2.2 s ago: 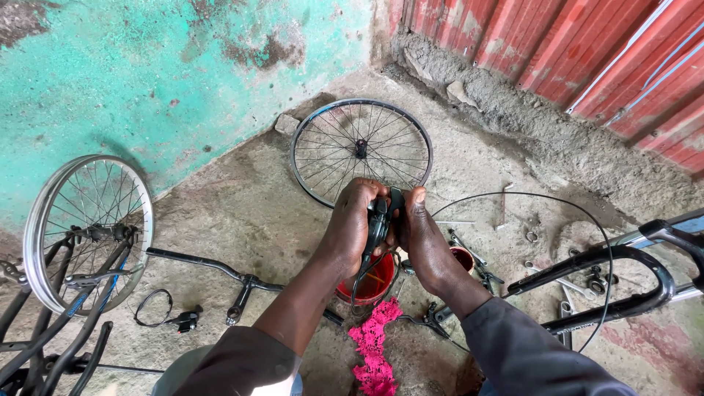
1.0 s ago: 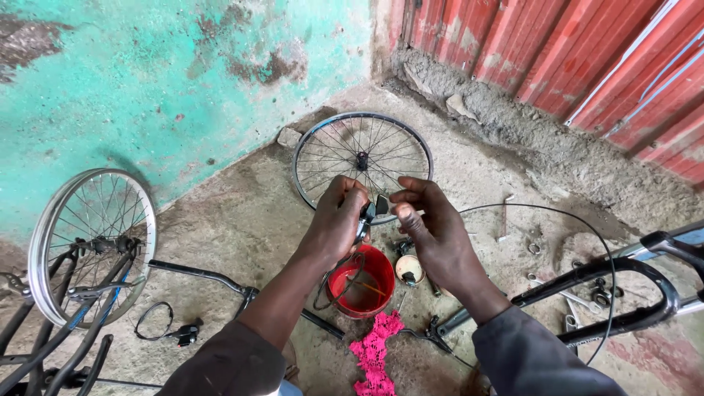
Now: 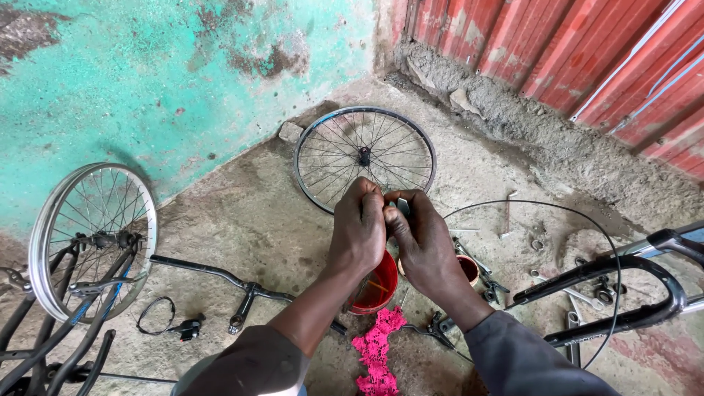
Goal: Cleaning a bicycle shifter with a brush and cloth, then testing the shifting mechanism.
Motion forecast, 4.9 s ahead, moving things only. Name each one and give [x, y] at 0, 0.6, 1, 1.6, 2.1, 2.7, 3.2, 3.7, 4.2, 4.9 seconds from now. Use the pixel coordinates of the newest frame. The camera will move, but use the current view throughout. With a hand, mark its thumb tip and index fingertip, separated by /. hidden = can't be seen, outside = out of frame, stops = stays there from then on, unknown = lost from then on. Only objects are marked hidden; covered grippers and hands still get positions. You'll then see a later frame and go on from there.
black bicycle shifter with cable: [391, 208] [383, 208] [389, 203] [392, 204] [351, 199] [334, 195] [375, 222] [389, 227] [401, 230] [395, 220]
left hand: [373, 194]/[381, 210] [369, 190]/[375, 199] [376, 194]/[380, 204] [377, 198]/[382, 206] [333, 178]/[344, 178] [310, 176]/[326, 174] [372, 191]/[376, 204] [380, 186]/[392, 219] [398, 208]/[412, 219] [378, 179]/[401, 210]
right hand: [394, 211]/[387, 197] [388, 208]/[381, 201] [394, 207]/[383, 202] [395, 205]/[391, 196] [364, 235]/[356, 238] [354, 248]/[351, 258] [394, 213]/[395, 204] [400, 210]/[397, 204] [418, 193]/[388, 194] [415, 200]/[396, 191]

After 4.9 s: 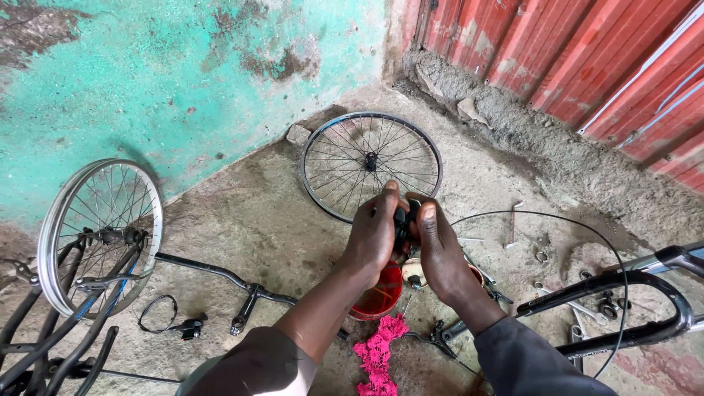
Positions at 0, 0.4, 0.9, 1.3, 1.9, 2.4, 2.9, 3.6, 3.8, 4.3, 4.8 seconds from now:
black bicycle shifter with cable: [403, 223] [364, 205] [367, 201] [364, 202] [363, 202] [366, 202] [398, 220] [417, 231] [417, 230] [407, 226] [417, 229]
left hand: [387, 182]/[408, 214] [335, 165]/[368, 191] [377, 171]/[374, 188] [365, 161]/[370, 183] [364, 159]/[369, 179] [372, 172]/[376, 184] [396, 180]/[402, 213] [416, 201]/[428, 220] [416, 202]/[427, 218] [400, 187]/[414, 221] [411, 208]/[424, 222]
right hand: [424, 203]/[404, 195] [374, 242]/[369, 264] [383, 231]/[370, 263] [380, 235]/[367, 265] [382, 234]/[369, 267] [382, 244]/[378, 274] [443, 202]/[405, 206] [432, 190]/[391, 207] [437, 188]/[393, 204] [441, 197]/[392, 204] [443, 194]/[396, 203]

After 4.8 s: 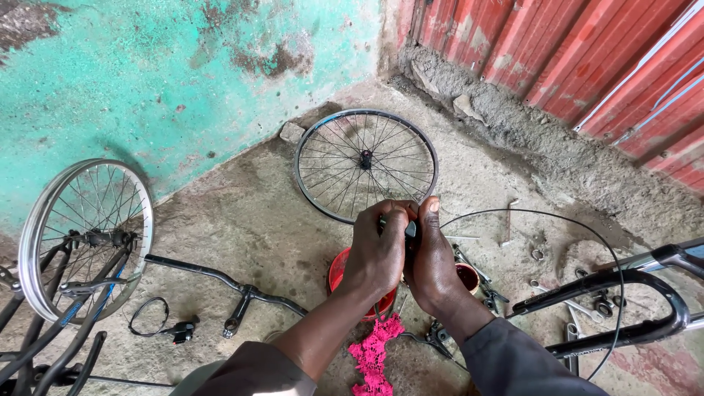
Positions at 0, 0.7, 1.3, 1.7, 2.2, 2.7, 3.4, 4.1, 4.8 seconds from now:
right hand: [437, 195]/[389, 205] [428, 211]/[393, 227] [443, 208]/[383, 207] [447, 209]/[395, 208] [435, 205]/[388, 206] [445, 198]/[383, 200] [445, 205]/[390, 210] [453, 202]/[388, 201] [427, 203]/[379, 206]

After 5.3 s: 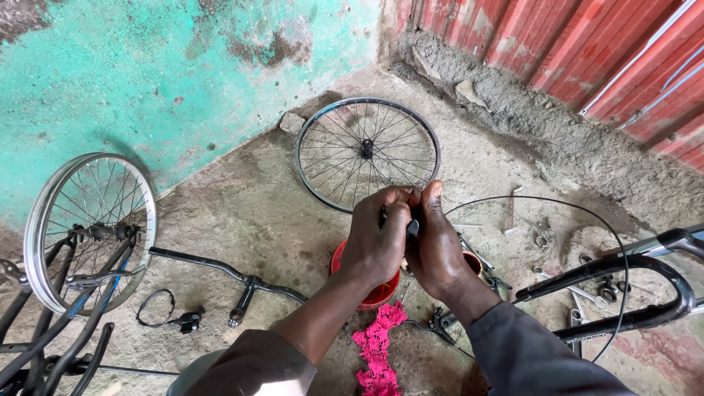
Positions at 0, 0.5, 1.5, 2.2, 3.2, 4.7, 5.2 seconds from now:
black bicycle shifter with cable: [411, 228] [399, 218] [409, 221] [397, 217] [400, 225] [403, 227] [420, 227]
left hand: [405, 204]/[419, 211] [390, 194]/[412, 206] [401, 197]/[418, 208] [389, 194]/[404, 208] [403, 200]/[409, 215] [405, 201]/[407, 221] [417, 200]/[425, 219]
right hand: [447, 187]/[387, 195] [443, 195]/[390, 196] [437, 184]/[384, 193] [404, 209]/[387, 201] [407, 206]/[390, 201] [414, 204]/[395, 216] [437, 206]/[408, 212]

